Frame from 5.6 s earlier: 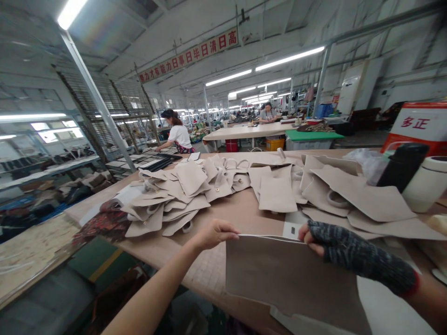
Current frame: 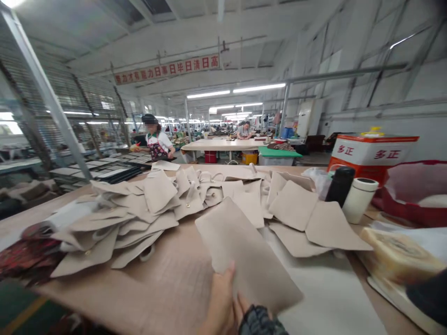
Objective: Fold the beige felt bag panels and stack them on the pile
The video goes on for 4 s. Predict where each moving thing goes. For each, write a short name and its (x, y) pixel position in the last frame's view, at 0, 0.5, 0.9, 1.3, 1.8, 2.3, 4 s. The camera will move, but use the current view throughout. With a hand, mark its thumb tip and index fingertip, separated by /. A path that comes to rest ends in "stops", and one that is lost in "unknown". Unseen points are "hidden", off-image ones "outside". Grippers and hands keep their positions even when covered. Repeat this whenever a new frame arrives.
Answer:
beige felt bag panel: (246, 256) (236, 304) (234, 317) (223, 328) (215, 324) (230, 321) outside
left hand: (236, 262)/(236, 258) (221, 299)/(223, 292) (231, 292)/(226, 295) (242, 307)/(229, 317) (228, 310)/(229, 327) (213, 294)/(215, 307) (222, 297)/(225, 295)

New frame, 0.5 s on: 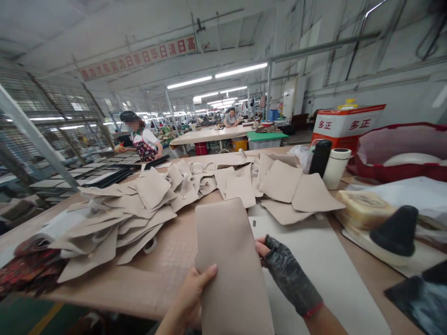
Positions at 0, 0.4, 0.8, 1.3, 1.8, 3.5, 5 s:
beige felt bag panel: (230, 265) (228, 273) (220, 283) (214, 282) (226, 277) (266, 297) (264, 282)
left hand: (219, 265)/(222, 261) (227, 258)/(223, 262) (237, 268)/(228, 277) (226, 273)/(229, 285) (212, 262)/(214, 272) (218, 262)/(222, 261) (233, 255)/(237, 259)
right hand: (255, 241)/(253, 248) (243, 260)/(245, 269) (234, 269)/(241, 277) (229, 268)/(233, 282) unknown

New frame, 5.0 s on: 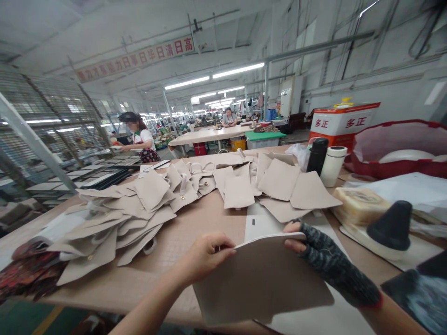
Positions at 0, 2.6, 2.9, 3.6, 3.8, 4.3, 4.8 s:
beige felt bag panel: (312, 193) (309, 199) (258, 254) (238, 287) (237, 288) (240, 291) (236, 290)
right hand: (287, 240)/(287, 240) (319, 221)/(317, 217) (298, 279)/(291, 266) (242, 266)/(247, 278) (241, 262)/(244, 275) (241, 269)/(246, 275) (250, 264)/(255, 272)

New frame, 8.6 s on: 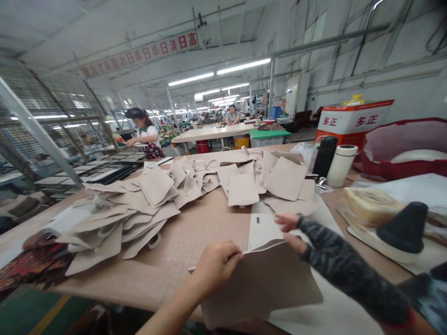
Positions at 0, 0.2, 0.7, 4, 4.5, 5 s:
beige felt bag panel: (262, 284) (254, 276) (273, 288) hidden hidden hidden
beige felt bag panel: (291, 207) (291, 207) (291, 207) hidden (258, 257) (255, 268)
left hand: (241, 255)/(244, 263) (233, 256)/(237, 264) (253, 259)/(260, 262) unknown
right hand: (290, 231)/(282, 219) (297, 241)/(291, 218) (288, 244)/(288, 251) unknown

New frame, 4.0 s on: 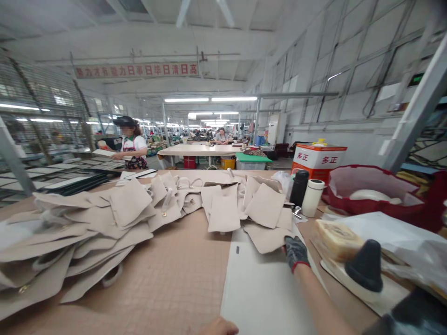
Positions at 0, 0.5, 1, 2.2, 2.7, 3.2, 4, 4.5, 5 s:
beige felt bag panel: hidden (238, 300) (235, 315) (223, 331) (225, 327) (217, 330) outside outside outside

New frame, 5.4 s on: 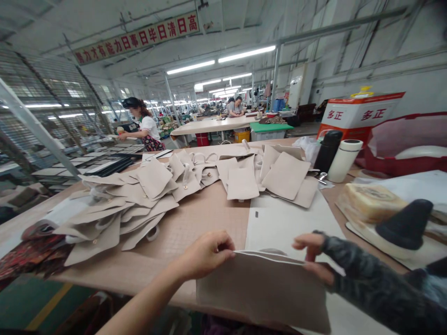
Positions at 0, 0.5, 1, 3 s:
beige felt bag panel: (264, 290) (262, 284) (276, 287) hidden
left hand: (230, 257)/(231, 258) (226, 258)/(227, 262) (255, 261)/(258, 263) (291, 273)/(286, 271)
right hand: (312, 258)/(301, 243) (299, 251)/(296, 250) (305, 249)/(302, 255) unknown

